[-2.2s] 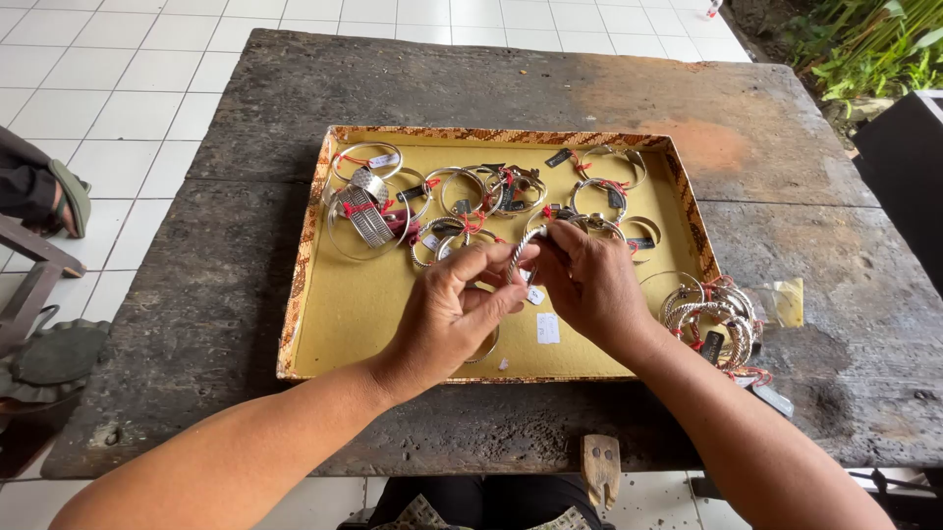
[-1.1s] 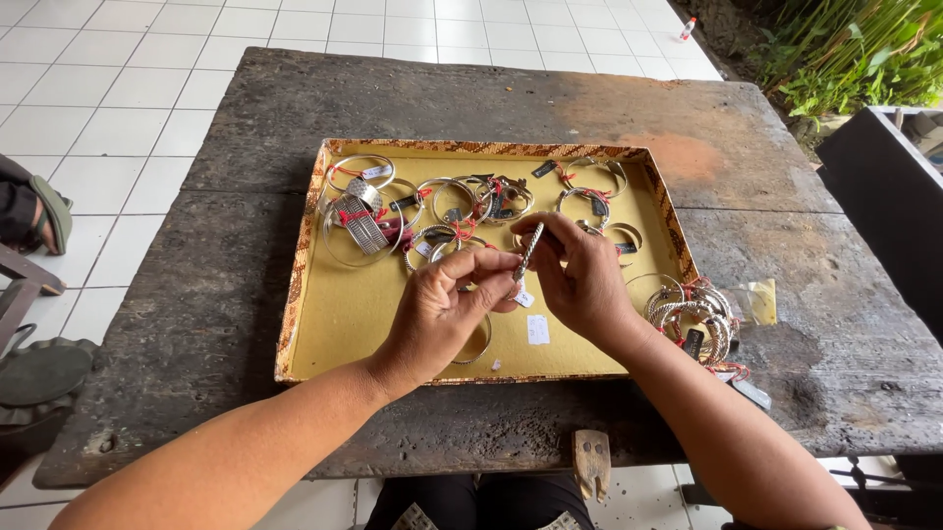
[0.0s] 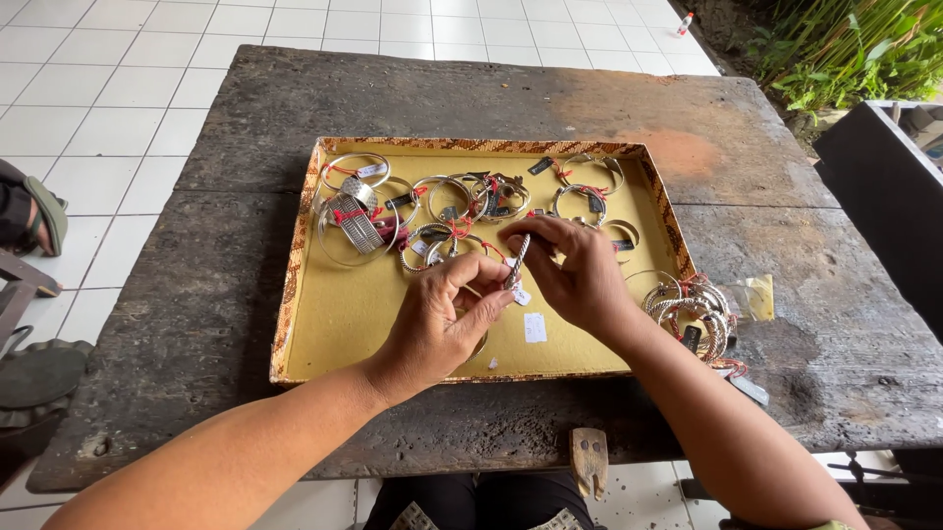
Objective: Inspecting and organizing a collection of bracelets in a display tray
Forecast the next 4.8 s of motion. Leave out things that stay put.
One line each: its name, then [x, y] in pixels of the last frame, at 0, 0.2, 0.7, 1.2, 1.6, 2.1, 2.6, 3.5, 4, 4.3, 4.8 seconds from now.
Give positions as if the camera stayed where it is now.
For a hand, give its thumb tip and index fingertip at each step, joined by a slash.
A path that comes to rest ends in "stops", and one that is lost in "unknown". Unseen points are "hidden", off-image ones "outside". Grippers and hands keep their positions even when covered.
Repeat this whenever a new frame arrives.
twisted silver bracelet with white tags: [519, 262] [518, 256] [510, 257] [501, 258] [505, 280] [508, 261] [507, 266] [520, 256] [517, 257] [500, 248] [494, 278]
maroon polishing cloth: [536, 243] [537, 240] [530, 243] [523, 245] [503, 237] [516, 241] [529, 245] hidden hidden hidden hidden
left hand: [513, 289]/[514, 280] [511, 282]/[516, 278] [506, 281]/[510, 294] [490, 267]/[501, 266] [495, 272]/[505, 277] [495, 272]/[508, 271] [487, 257]/[499, 266] [486, 258]/[469, 211] [513, 288]/[515, 278] [467, 238]/[481, 239] [494, 261]/[492, 267]
right hand: [509, 240]/[499, 234] [515, 231]/[505, 229] [507, 261]/[493, 251] [507, 239]/[494, 242] [500, 256]/[468, 231] [510, 239]/[499, 242] [508, 245]/[504, 237] [527, 225]/[532, 238] [525, 226]/[516, 261] [513, 238]/[505, 267] [490, 267]/[467, 224]

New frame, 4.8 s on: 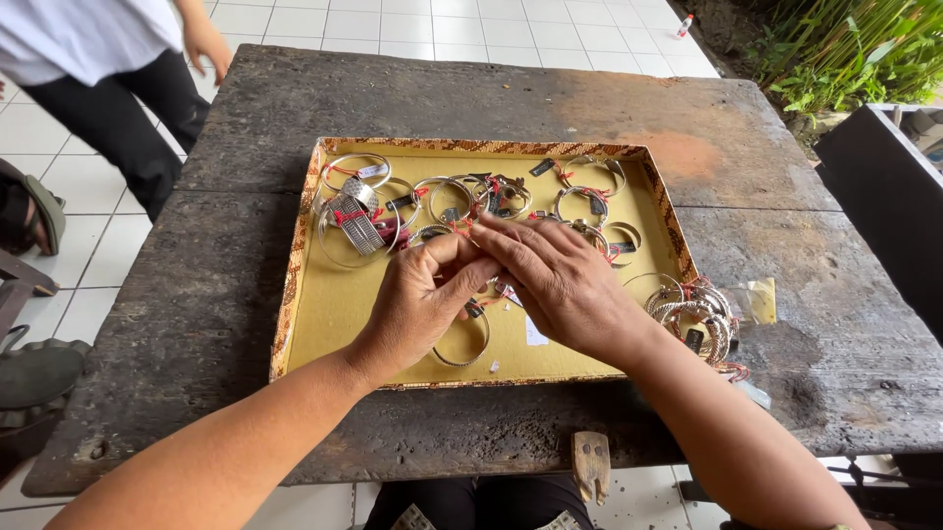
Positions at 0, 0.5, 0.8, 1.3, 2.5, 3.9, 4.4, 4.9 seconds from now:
maroon polishing cloth: hidden [521, 248] hidden hidden hidden [516, 257] [549, 232] [524, 233]
left hand: [499, 263]/[496, 269] [491, 255]/[503, 271] [507, 278]/[510, 296] [505, 278]/[510, 302] [502, 276]/[509, 290] [487, 253]/[503, 271] [473, 246]/[489, 265] [467, 240]/[486, 255]
right hand: [496, 270]/[473, 226] [513, 250]/[506, 233] [504, 265]/[495, 253] [512, 251]/[497, 244] [505, 264]/[481, 251] [501, 261]/[500, 254] [565, 200]/[521, 220] [546, 221]/[510, 195]

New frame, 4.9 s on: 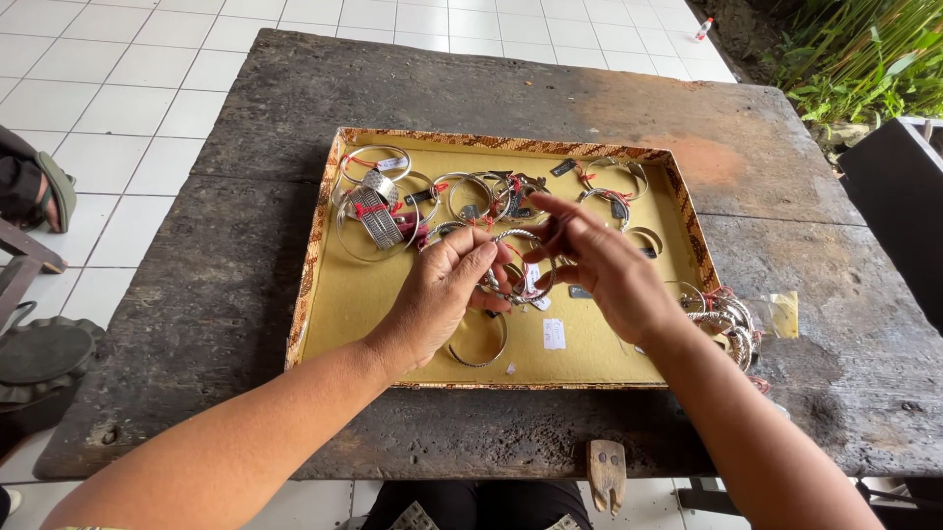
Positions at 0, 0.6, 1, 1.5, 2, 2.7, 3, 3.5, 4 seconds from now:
twisted silver bracelet with white tags: [519, 266] [519, 285] [511, 290] [496, 280] [494, 274] [501, 281] [522, 272] [537, 275] [547, 267]
maroon polishing cloth: [551, 236] [531, 271] [543, 273] [526, 269] [548, 246] [521, 289] [538, 277] [542, 268] [550, 253]
left hand: [494, 241]/[512, 256] [501, 247]/[515, 268] [527, 267]/[521, 273] [506, 257]/[502, 263] [496, 247]/[494, 254] [494, 250]/[502, 269] [497, 248]/[518, 260] [515, 252]/[522, 268] [510, 254]/[524, 235]
right hand: [576, 225]/[538, 196] [518, 276]/[509, 286] [518, 282]/[520, 267] [535, 272]/[526, 252] [579, 232]/[579, 210] [513, 278]/[506, 264] [551, 248]/[537, 247] [540, 261]/[533, 245] [559, 233]/[552, 226]

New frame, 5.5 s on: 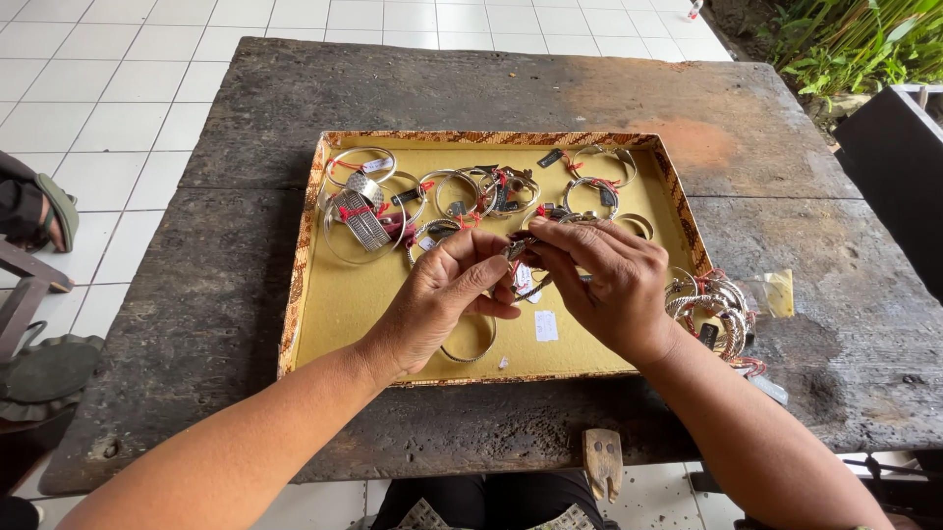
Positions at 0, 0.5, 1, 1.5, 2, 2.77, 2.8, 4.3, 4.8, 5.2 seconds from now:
twisted silver bracelet with white tags: [530, 268] [510, 250] [505, 265] [513, 256] [506, 279] [505, 277] [505, 278] [518, 272] [508, 274] [520, 272]
maroon polishing cloth: [536, 253] [531, 246] [514, 230] [545, 229] [502, 276] [526, 277] [527, 279] [534, 265] [504, 244] [519, 237]
left hand: [502, 257]/[515, 256] [490, 252]/[505, 235] [505, 259]/[517, 245] [481, 239]/[491, 234] [500, 250]/[504, 250] [497, 252]/[501, 258] [500, 255]/[503, 260] [510, 271]/[521, 296] [495, 262]/[512, 279] [507, 262]/[526, 279]
right hand: [541, 241]/[531, 229] [539, 235]/[532, 215] [516, 245]/[485, 229] [550, 216]/[544, 203] [499, 262]/[480, 243] [516, 264]/[521, 258] [515, 264]/[523, 261] [526, 250]/[505, 238] [529, 262]/[484, 251] [532, 260]/[507, 251]

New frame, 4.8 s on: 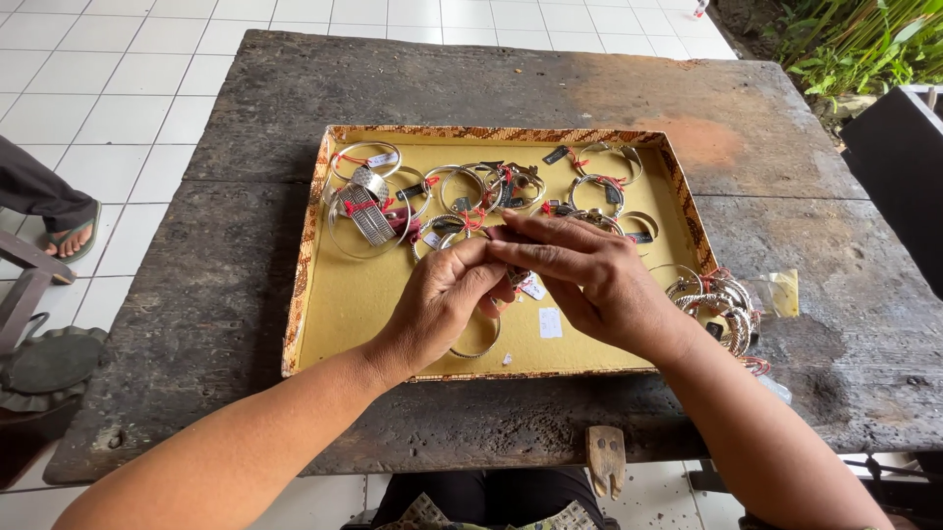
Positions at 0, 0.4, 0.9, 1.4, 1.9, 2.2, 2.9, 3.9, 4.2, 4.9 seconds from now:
twisted silver bracelet with white tags: [517, 271] [529, 268] [526, 261] [531, 258] [532, 278] [525, 295] hidden [533, 272] [539, 269] [528, 255]
maroon polishing cloth: [514, 240] [529, 233] [542, 249] [546, 245] [545, 269] [537, 261] [516, 243] [531, 237] stops
left hand: [504, 258]/[520, 276] [517, 258]/[535, 275] [518, 269]/[526, 285] [526, 270]/[536, 285] [534, 292]/[541, 299] [532, 283]/[539, 296] [534, 288]/[542, 297] [535, 280]/[538, 296] [536, 285]/[534, 302] [515, 266]/[535, 285]
right hand: [539, 259]/[495, 247] [542, 256]/[517, 247] [543, 238]/[524, 222] [543, 232]/[524, 221] [544, 271]/[519, 236] [556, 276]/[517, 262] [536, 276]/[509, 268] [537, 253]/[522, 250] [550, 248]/[539, 239] [538, 249]/[524, 238]

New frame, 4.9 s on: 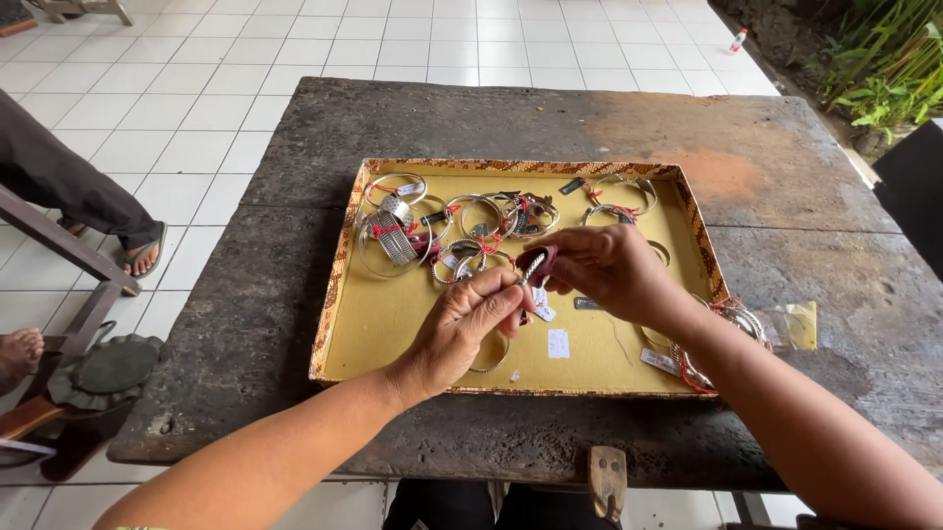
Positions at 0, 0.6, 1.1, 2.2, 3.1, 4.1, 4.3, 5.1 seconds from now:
twisted silver bracelet with white tags: [529, 275] [533, 284] [537, 291] [530, 287] [515, 299] [531, 325] [529, 322] [522, 259]
maroon polishing cloth: [535, 265] [538, 273] [541, 280] [544, 284] [536, 302] [530, 294] [535, 290] [553, 277]
left hand: [515, 285]/[534, 304] [533, 306]/[533, 330] [529, 301]/[526, 319] [517, 291]/[525, 313] [508, 285]/[514, 295] [516, 296]/[531, 309] [519, 295]/[534, 310] [497, 269]/[500, 249]
right hand: [539, 271]/[527, 260] [544, 293]/[520, 278] [538, 279]/[527, 277] [541, 279]/[534, 271] [523, 297]/[522, 287] [532, 284]/[520, 274] [533, 285]/[522, 275] [546, 263]/[542, 266]

